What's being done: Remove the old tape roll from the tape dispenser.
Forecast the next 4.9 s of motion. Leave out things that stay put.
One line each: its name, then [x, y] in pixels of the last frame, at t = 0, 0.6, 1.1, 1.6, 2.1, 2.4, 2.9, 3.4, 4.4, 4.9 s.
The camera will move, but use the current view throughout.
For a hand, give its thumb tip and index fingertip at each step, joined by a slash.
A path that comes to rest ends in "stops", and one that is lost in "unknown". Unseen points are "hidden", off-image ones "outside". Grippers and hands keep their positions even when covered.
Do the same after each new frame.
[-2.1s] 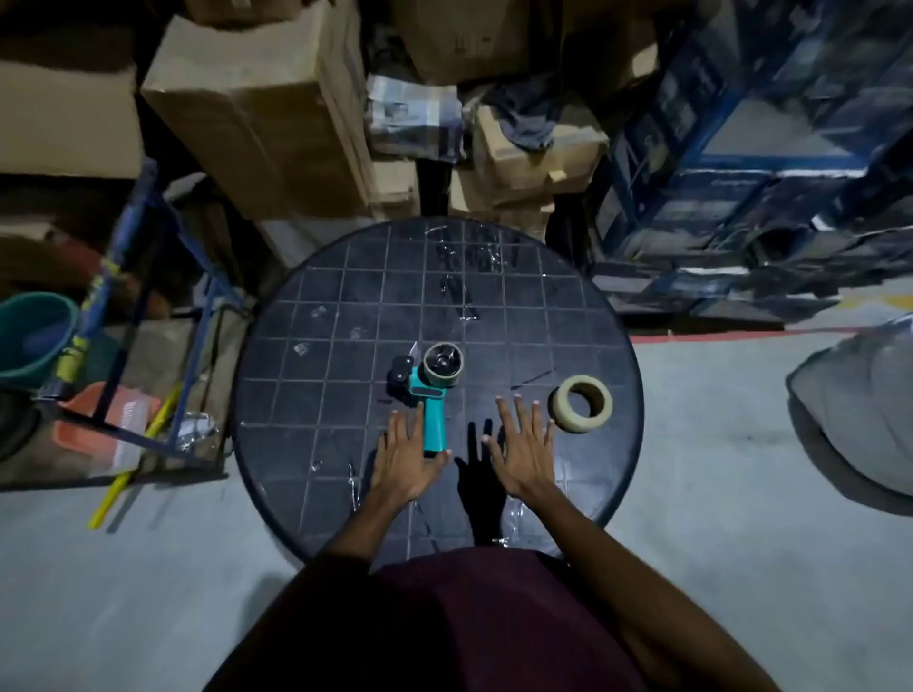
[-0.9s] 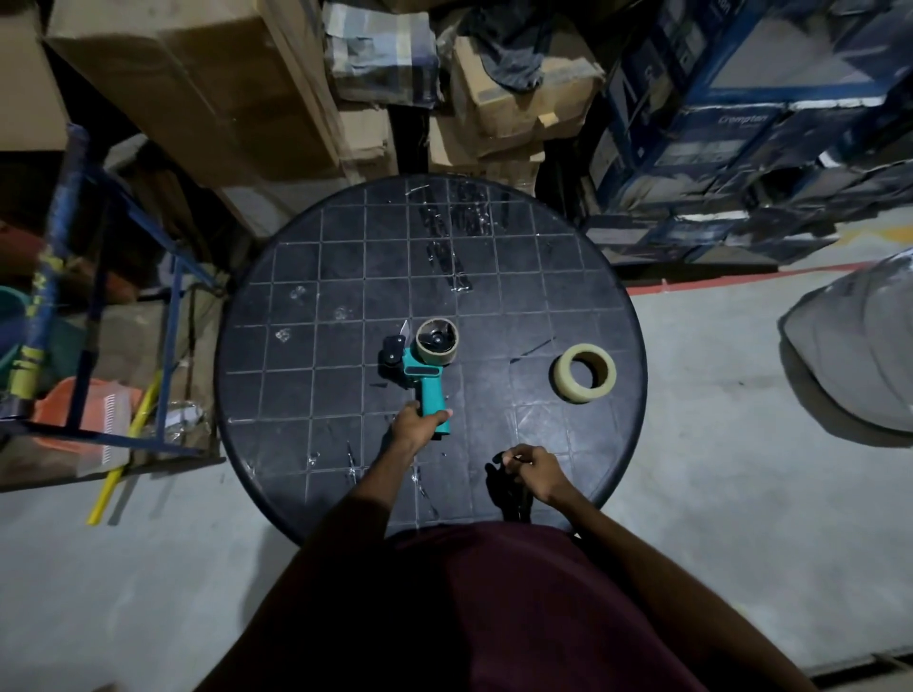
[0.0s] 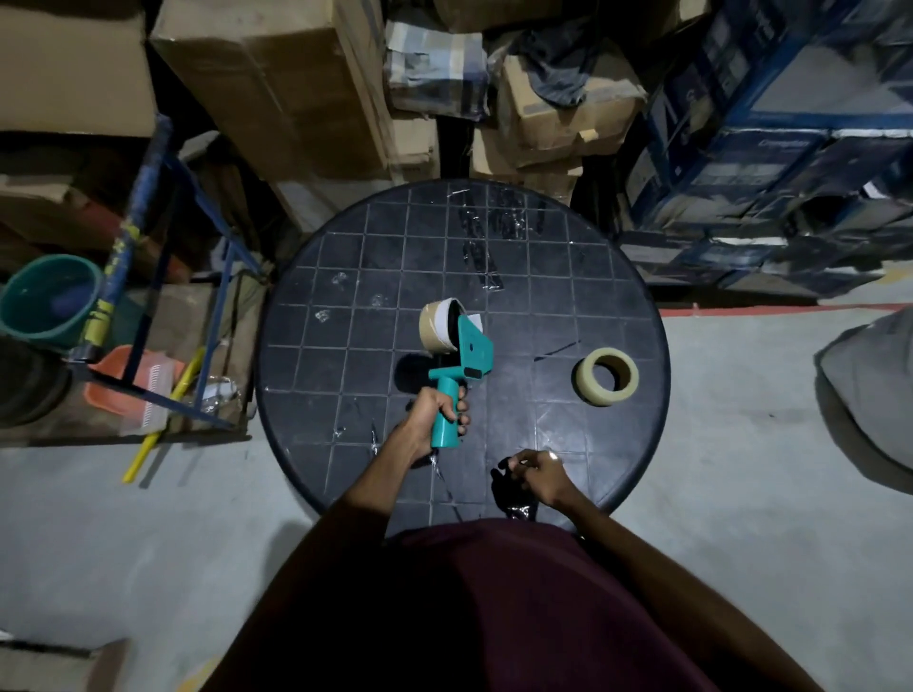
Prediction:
teal tape dispenser: [459, 365] [451, 375] [438, 396] [433, 379] [465, 377] [458, 375] [449, 373] [456, 409] [465, 409] [455, 382]
empty brown cardboard tape roll: [439, 325] [415, 328] [471, 368] [482, 379] [516, 398] [510, 397] [500, 386] [485, 381] [496, 424] [482, 398]
left hand: [453, 419]/[459, 400] [446, 431]/[456, 414] [441, 440]/[439, 436] [411, 428]/[406, 410] [454, 388]/[430, 396] [430, 425]/[424, 406] [434, 404]/[421, 404] [456, 454]/[457, 438] [431, 437]/[440, 406] [433, 409]/[440, 382]
right hand: [516, 467]/[511, 472] [531, 384]/[521, 380] [509, 357]/[501, 334] [518, 408]/[521, 355] [487, 454]/[516, 360] [481, 453]/[509, 356] [512, 428]/[526, 354] [496, 407]/[517, 346] [508, 415]/[510, 415] [497, 405]/[498, 424]

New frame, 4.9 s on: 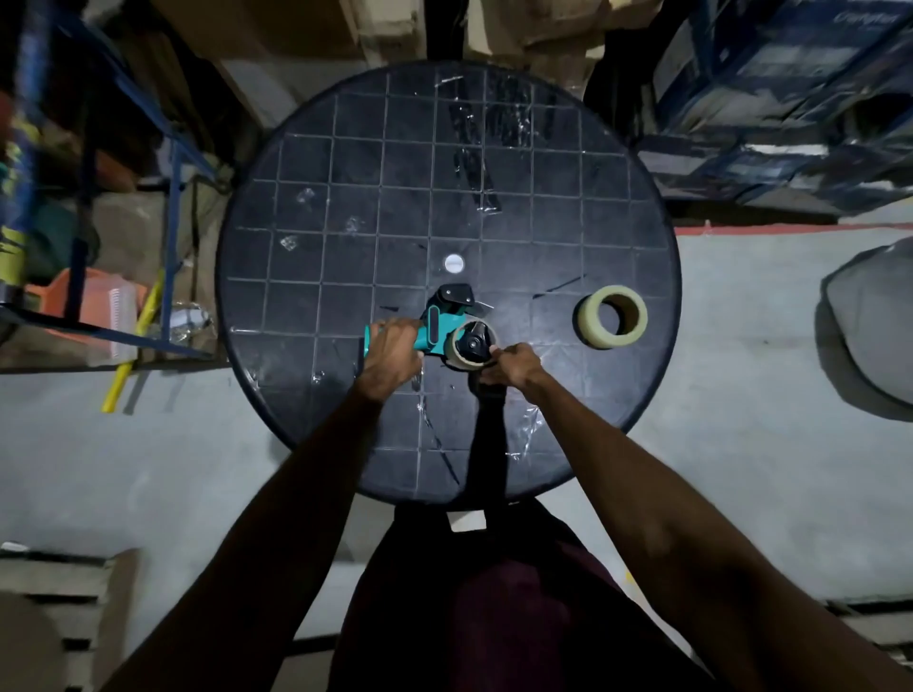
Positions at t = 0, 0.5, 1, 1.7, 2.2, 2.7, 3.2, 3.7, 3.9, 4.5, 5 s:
empty brown cardboard tape roll: [472, 342] [468, 345] [464, 352] stops
left hand: [417, 356]/[425, 325] [406, 360]/[409, 326] [459, 354]/[452, 372] [458, 353]/[448, 370] [457, 349]/[451, 363] [447, 363]/[450, 363] [448, 351]/[454, 352] [451, 357]/[443, 344] stops
right hand: [489, 349]/[490, 369] [490, 344]/[488, 329] [475, 345]/[483, 344] [472, 349]/[485, 350] [474, 348]/[487, 354] [470, 345]/[473, 335] [474, 351]/[476, 353] [470, 359]/[476, 370] [476, 349]/[478, 364] [473, 354]/[478, 354] [472, 353]/[485, 366]

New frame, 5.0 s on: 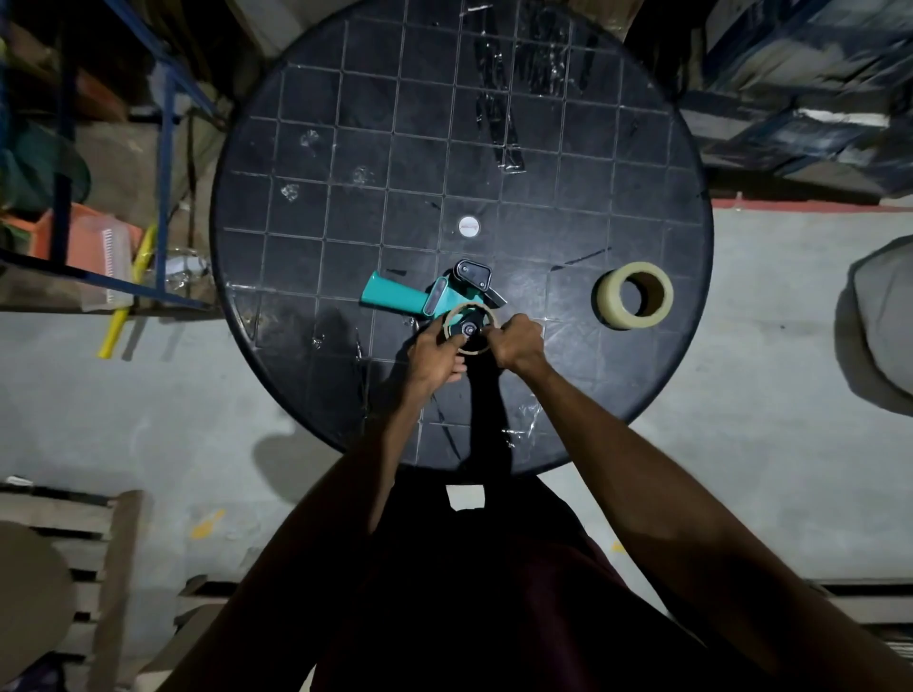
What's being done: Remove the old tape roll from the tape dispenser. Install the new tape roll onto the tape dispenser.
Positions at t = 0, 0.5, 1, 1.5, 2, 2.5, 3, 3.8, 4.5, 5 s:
empty brown cardboard tape roll: [469, 328] [472, 327] [458, 320] [330, 321] [284, 332] stops
full yellowish tape roll: [635, 295] [635, 295] [635, 295] [635, 295] [635, 295] [635, 295] [635, 295] [615, 327] [598, 346] [501, 371]
left hand: [462, 335]/[454, 317] [455, 325]/[451, 314] [445, 335]/[446, 301] [308, 353]/[301, 325] [266, 365]/[269, 346] [281, 383]/[282, 367] [450, 361]/[453, 362] [566, 339]/[569, 329] [573, 376]/[584, 309] [494, 421]/[478, 342]
right hand: [483, 326]/[495, 340] [483, 330]/[494, 332] [474, 327]/[474, 318] [360, 336]/[348, 318] [298, 328]/[281, 328] [316, 336]/[312, 321] [518, 346]/[507, 322] [617, 374]/[612, 346] [595, 384]/[626, 335] [512, 420]/[532, 349]

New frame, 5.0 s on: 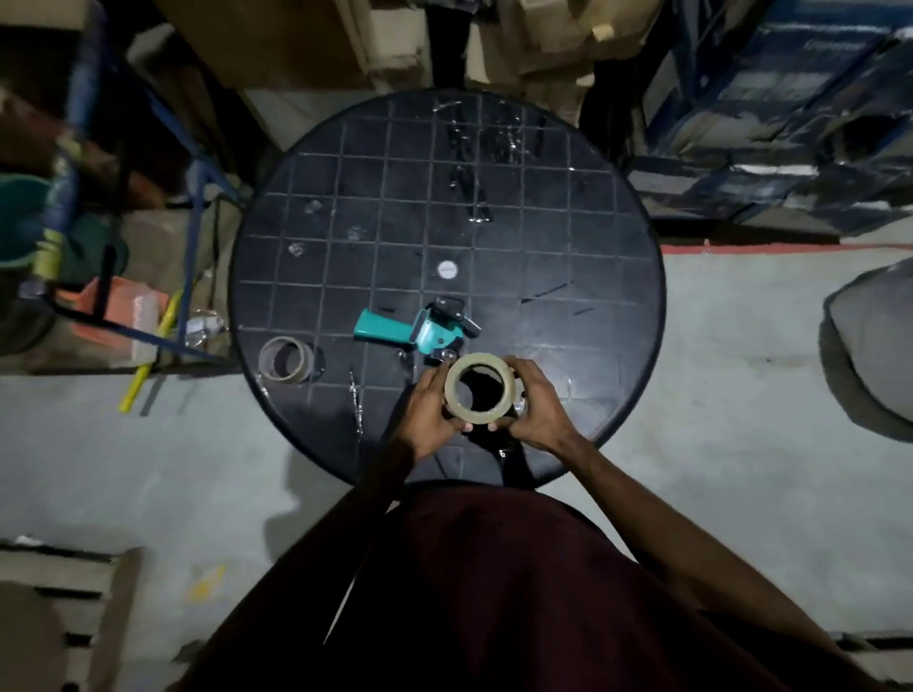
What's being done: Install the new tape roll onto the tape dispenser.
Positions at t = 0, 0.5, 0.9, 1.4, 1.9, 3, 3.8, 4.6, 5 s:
full yellowish tape roll: [479, 388] [450, 359] stops
left hand: [473, 431]/[456, 360] [444, 405]/[424, 334] [440, 387]/[426, 325] [440, 396]/[428, 330] [445, 387]/[426, 345] [425, 375]/[448, 316] [428, 381]/[439, 326] [432, 389]/[438, 326] [434, 387]/[438, 324]
right hand: [488, 429]/[504, 365] [443, 404]/[466, 335] [441, 387]/[467, 333] [453, 397]/[471, 341] [463, 387]/[471, 329] [438, 385]/[470, 341] [466, 386]/[483, 351] [464, 382]/[477, 335] [462, 380]/[463, 324]

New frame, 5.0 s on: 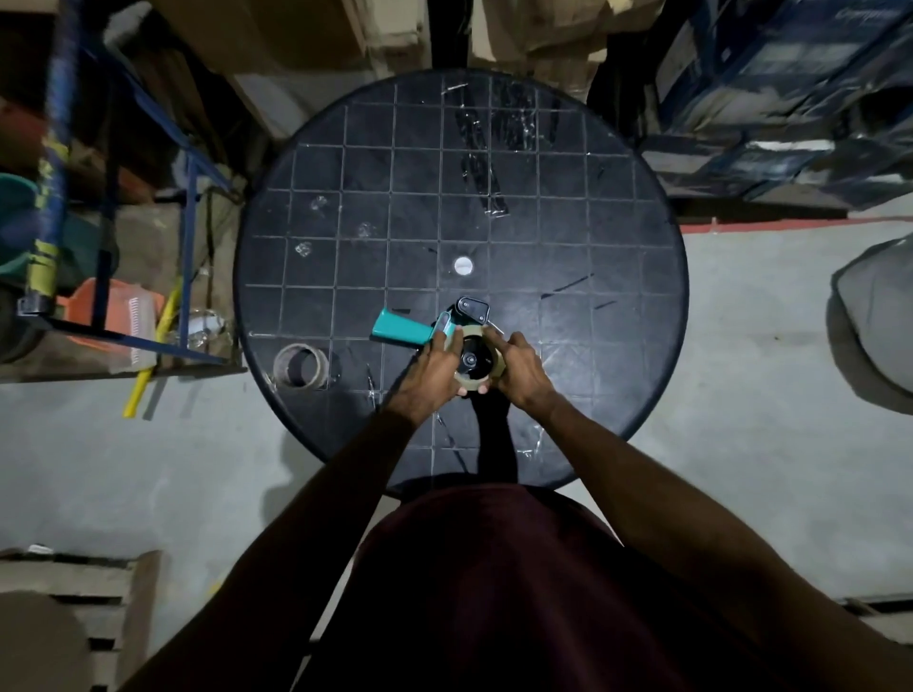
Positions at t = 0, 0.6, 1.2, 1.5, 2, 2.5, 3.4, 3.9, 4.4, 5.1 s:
left hand: [457, 393]/[458, 327] [454, 389]/[461, 327] [460, 397]/[449, 330] [454, 392]/[453, 331] [452, 382]/[455, 327] [458, 396]/[450, 331] [460, 389]/[439, 336] [477, 390]/[439, 351] [466, 394]/[455, 324] [476, 391]/[450, 322]

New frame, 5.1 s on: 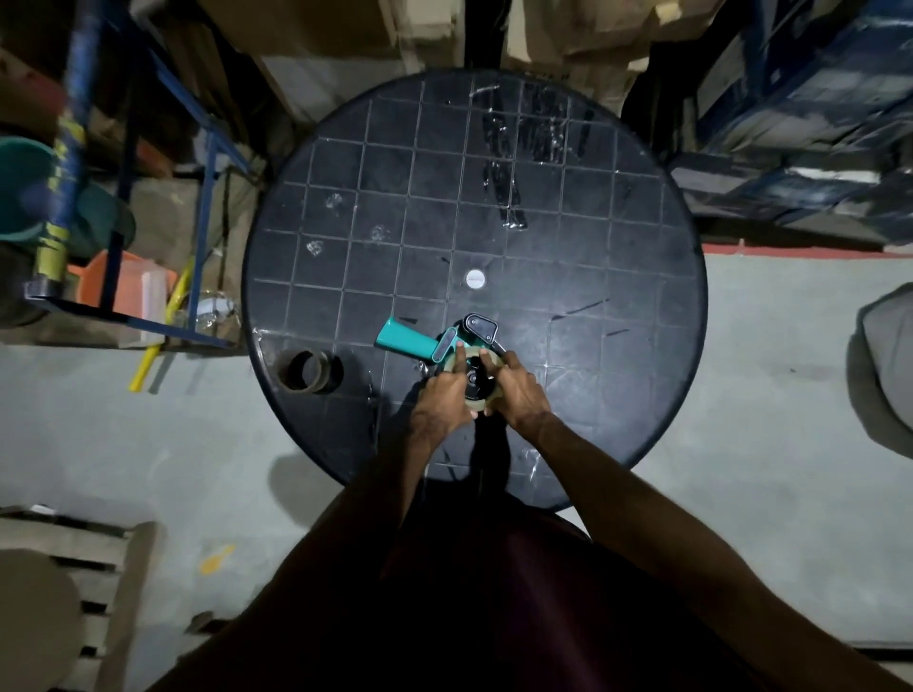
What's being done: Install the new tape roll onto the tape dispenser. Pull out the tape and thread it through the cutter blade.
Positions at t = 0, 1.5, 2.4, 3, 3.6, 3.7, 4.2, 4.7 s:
teal tape dispenser: [448, 344] [474, 424] [477, 410] [490, 403] [494, 406] [494, 406] [496, 409] [504, 402]
full yellowish tape roll: [475, 377] [504, 387] [492, 370] [504, 363] [502, 366] [502, 368] [505, 371] [516, 366]
left hand: [475, 413]/[455, 341] [493, 478]/[491, 455] [465, 377]/[462, 368] [477, 388]/[468, 364] [496, 405]/[468, 368] [498, 406]/[467, 377] [492, 409]/[465, 397] [497, 402]/[479, 389]
right hand: [493, 401]/[482, 351] [491, 397]/[493, 383] [482, 448]/[503, 379] [505, 436]/[513, 375] [511, 439]/[503, 379] [511, 441]/[501, 381] [515, 449]/[508, 387] [514, 443]/[516, 382]

